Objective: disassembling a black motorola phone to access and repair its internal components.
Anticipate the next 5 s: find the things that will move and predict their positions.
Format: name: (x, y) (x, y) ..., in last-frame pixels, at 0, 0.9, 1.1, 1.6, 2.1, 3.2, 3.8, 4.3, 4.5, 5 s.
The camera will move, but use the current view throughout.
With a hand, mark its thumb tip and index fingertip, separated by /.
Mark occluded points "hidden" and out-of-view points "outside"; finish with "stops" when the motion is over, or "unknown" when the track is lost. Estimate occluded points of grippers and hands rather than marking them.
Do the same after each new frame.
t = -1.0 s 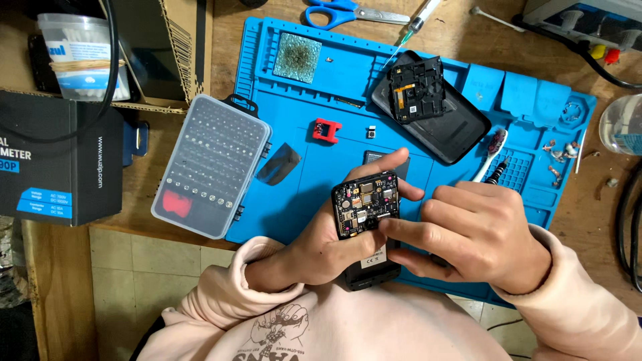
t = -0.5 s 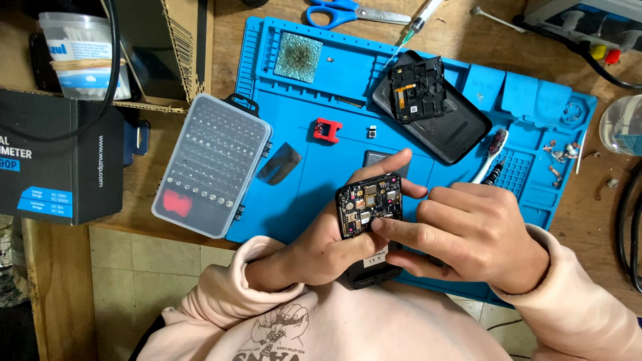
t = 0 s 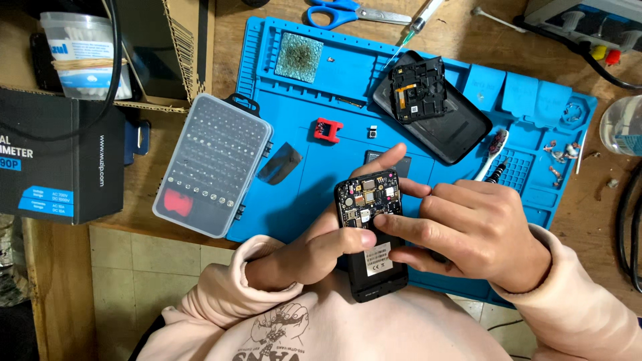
opened black Motorola phone: (371, 235) (375, 244) (375, 244) (375, 247) (368, 243) (363, 239) (360, 235) (360, 236) (358, 234) (351, 233)
red and black screwdriver: (497, 174) (497, 174) (497, 174) (497, 174) (497, 174) (497, 174) (497, 174) (497, 240) (525, 240) (470, 226)
left hand: (374, 234)/(401, 152) (383, 247)/(387, 138) (391, 247)/(386, 136) (387, 251)/(399, 143) (344, 201)/(391, 135) (318, 197)/(401, 148) (318, 180)/(398, 143) (323, 186)/(399, 142) (320, 184)/(399, 143) (320, 182)/(398, 161)
right hand: (395, 258)/(380, 220) (399, 238)/(394, 217) (394, 250)/(391, 224) (392, 254)/(390, 229) (388, 272)/(386, 239) (372, 274)/(352, 241) (374, 267)/(356, 239) outside/(500, 274) (507, 259)/(520, 244) (474, 239)/(510, 219)

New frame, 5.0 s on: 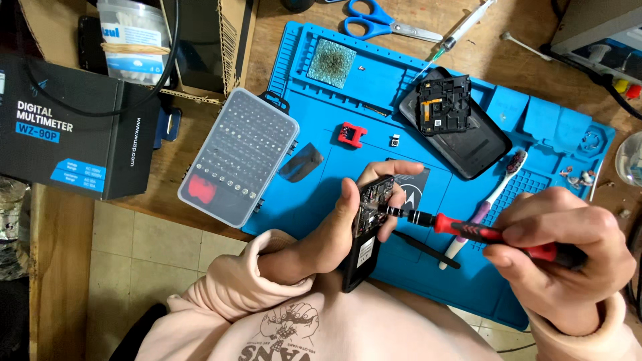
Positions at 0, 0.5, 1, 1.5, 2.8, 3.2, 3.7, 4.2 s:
right hand: (488, 250)/(525, 233) (496, 241)/(528, 230) (496, 243)/(534, 234) (493, 247)/(525, 232) (469, 261)/(508, 235) (467, 273)/(505, 229) (489, 243)/(502, 227) (481, 250)/(543, 222)

